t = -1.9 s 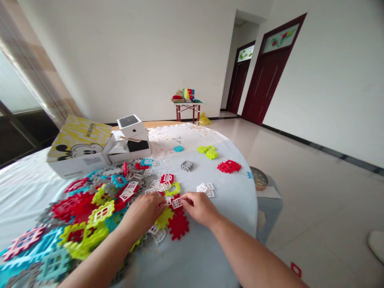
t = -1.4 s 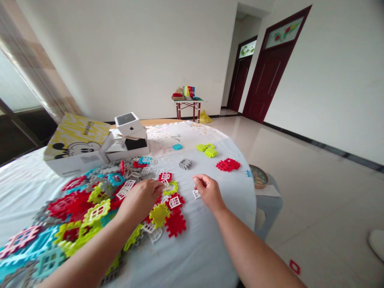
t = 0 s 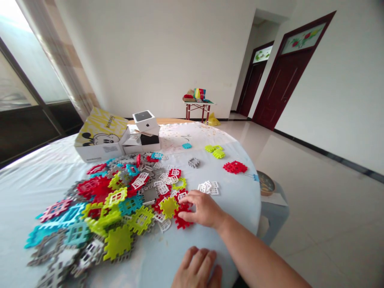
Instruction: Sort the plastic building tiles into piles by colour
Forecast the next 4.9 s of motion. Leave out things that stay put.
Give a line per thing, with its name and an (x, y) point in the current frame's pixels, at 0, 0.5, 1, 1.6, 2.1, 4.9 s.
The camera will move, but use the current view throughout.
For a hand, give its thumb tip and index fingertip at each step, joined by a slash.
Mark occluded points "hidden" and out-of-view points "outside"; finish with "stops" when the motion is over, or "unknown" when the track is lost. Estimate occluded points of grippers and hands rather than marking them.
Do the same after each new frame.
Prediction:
red square building tile: (183, 217) (192, 189) (217, 164) (236, 164) (235, 162) (234, 159)
left hand: (215, 270)/(222, 265) (204, 253)/(208, 250) (189, 230)/(194, 229) (177, 220)/(182, 208) (176, 219)/(180, 210) (175, 219)/(179, 210)
right hand: (180, 217)/(178, 206) (186, 191)/(187, 188) (218, 166)/(216, 165) (244, 167)/(237, 161) (233, 166)/(236, 159) (233, 165)/(237, 155)

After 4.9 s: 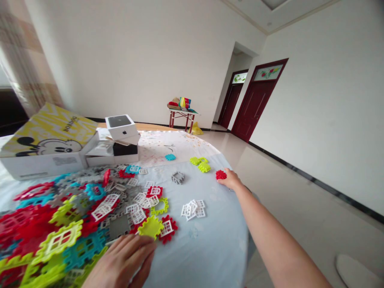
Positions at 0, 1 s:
red square building tile: (221, 174) (210, 191)
small bunch of red tiles: (221, 177) (210, 194)
left hand: (153, 264)/(160, 248) (65, 231)/(82, 218)
right hand: (219, 180)/(223, 169) (107, 233)/(100, 224)

